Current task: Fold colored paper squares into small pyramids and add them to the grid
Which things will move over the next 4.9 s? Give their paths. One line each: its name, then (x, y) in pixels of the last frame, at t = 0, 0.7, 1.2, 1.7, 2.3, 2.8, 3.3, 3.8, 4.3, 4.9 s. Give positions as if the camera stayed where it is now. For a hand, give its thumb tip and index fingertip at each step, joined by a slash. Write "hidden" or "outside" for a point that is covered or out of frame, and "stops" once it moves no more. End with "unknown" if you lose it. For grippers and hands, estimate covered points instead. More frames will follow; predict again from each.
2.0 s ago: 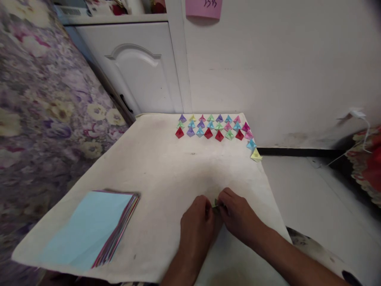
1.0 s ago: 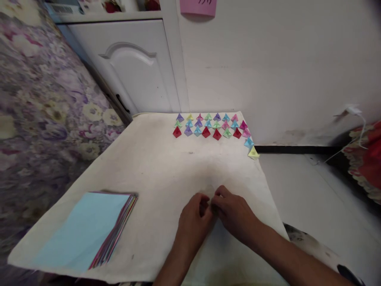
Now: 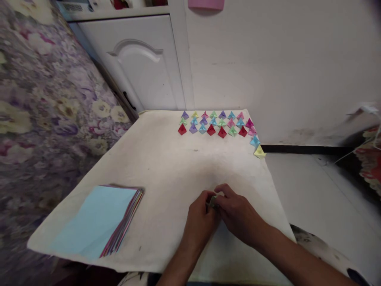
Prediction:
green folded paper pyramid: (213, 201) (212, 202) (218, 199) (220, 202) (220, 205) (220, 206) (221, 210) stops
left hand: (213, 205)/(219, 199) (212, 209)/(221, 200) (214, 201)/(222, 201) (216, 202)/(224, 200) (216, 203)/(222, 211) (216, 203)/(223, 209) (215, 202)/(220, 212) (218, 202)/(224, 209) (215, 202)/(219, 212) (217, 205)/(224, 209)
right hand: (222, 206)/(214, 206) (223, 206)/(214, 206) (227, 201)/(215, 185) (226, 200)/(220, 198) (224, 199)/(225, 204) (223, 200)/(221, 204) (222, 200)/(221, 202) (226, 199)/(225, 204) (226, 205)/(222, 205) (228, 203)/(226, 205)

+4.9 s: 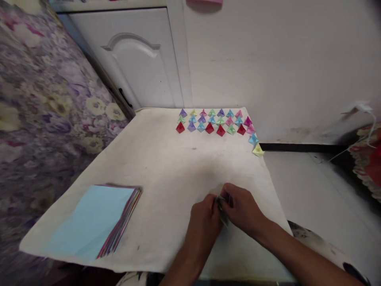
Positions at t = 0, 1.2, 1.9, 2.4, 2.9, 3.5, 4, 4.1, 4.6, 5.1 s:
green folded paper pyramid: (222, 210) (221, 207) (221, 207) (223, 207) (220, 203) (220, 204) (217, 201) (216, 201) hidden hidden
left hand: (217, 203)/(223, 207) (216, 201)/(223, 201) (211, 205)/(216, 201) (213, 207)/(218, 208) (216, 208)/(223, 207) (212, 204)/(218, 199) (213, 204)/(220, 201) (213, 205)/(221, 201) (215, 201)/(220, 203) (215, 201)/(219, 207)
right hand: (227, 201)/(226, 203) (227, 199)/(225, 201) (230, 203)/(224, 194) (232, 202)/(229, 200) (226, 210)/(227, 210) (228, 204)/(229, 209) (225, 201)/(226, 207) (224, 201)/(225, 206) (222, 200)/(221, 206) (219, 198)/(220, 205)

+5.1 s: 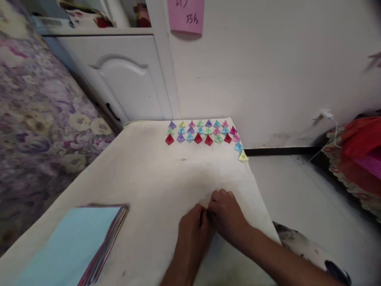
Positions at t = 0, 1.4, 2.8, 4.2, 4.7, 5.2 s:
green folded paper pyramid: hidden (211, 210) (207, 207) (208, 201) stops
left hand: (204, 213)/(209, 218) (206, 211)/(208, 216) (198, 206)/(202, 203) (204, 208)/(206, 200) (204, 208)/(207, 200) (202, 201)/(206, 194)
right hand: (209, 209)/(210, 216) (217, 209)/(216, 214) (218, 208)/(215, 209) (216, 203)/(215, 205) (219, 204)/(216, 204) (216, 200)/(215, 203)

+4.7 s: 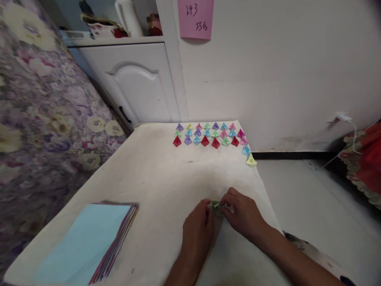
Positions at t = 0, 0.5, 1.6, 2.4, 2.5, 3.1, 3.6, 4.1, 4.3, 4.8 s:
green folded paper pyramid: (216, 207) (215, 206) (192, 207) (197, 209) (199, 209) (201, 210) (203, 211) (199, 205) (200, 207) (198, 209)
left hand: (212, 211)/(214, 204) (209, 204)/(213, 197) (184, 198)/(193, 192) (190, 199)/(198, 193) (191, 200)/(200, 193) (193, 200)/(203, 192) (195, 200)/(204, 190) (203, 200)/(205, 193) (210, 208)/(207, 197) (204, 206)/(207, 202)
right hand: (226, 208)/(224, 208) (224, 204)/(223, 207) (203, 197)/(199, 200) (201, 201)/(198, 204) (202, 200)/(200, 203) (206, 199)/(206, 201) (208, 198)/(205, 200) (213, 199)/(209, 200) (213, 199)/(210, 201) (211, 202)/(206, 204)

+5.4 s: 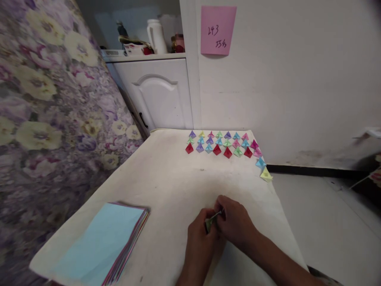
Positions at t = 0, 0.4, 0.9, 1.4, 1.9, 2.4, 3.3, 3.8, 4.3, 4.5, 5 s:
green folded paper pyramid: (211, 222) (212, 221) (215, 221) (218, 220) (220, 224) (220, 224) (218, 223) (218, 217) (222, 217) stops
left hand: (218, 221)/(221, 215) (220, 220)/(221, 212) (221, 227)/(222, 208) (213, 216)/(219, 212) (208, 218)/(215, 215) (208, 216)/(214, 214) (208, 217)/(215, 215) (213, 215)/(219, 215) (214, 213)/(223, 207) (219, 212)/(229, 207) (216, 211)/(222, 214)
right hand: (225, 218)/(219, 214) (225, 219)/(219, 212) (225, 218)/(218, 212) (228, 215)/(218, 209) (231, 217)/(221, 207) (232, 215)/(226, 213) (226, 218)/(224, 223) (225, 220)/(224, 221) (235, 208)/(232, 210) stops

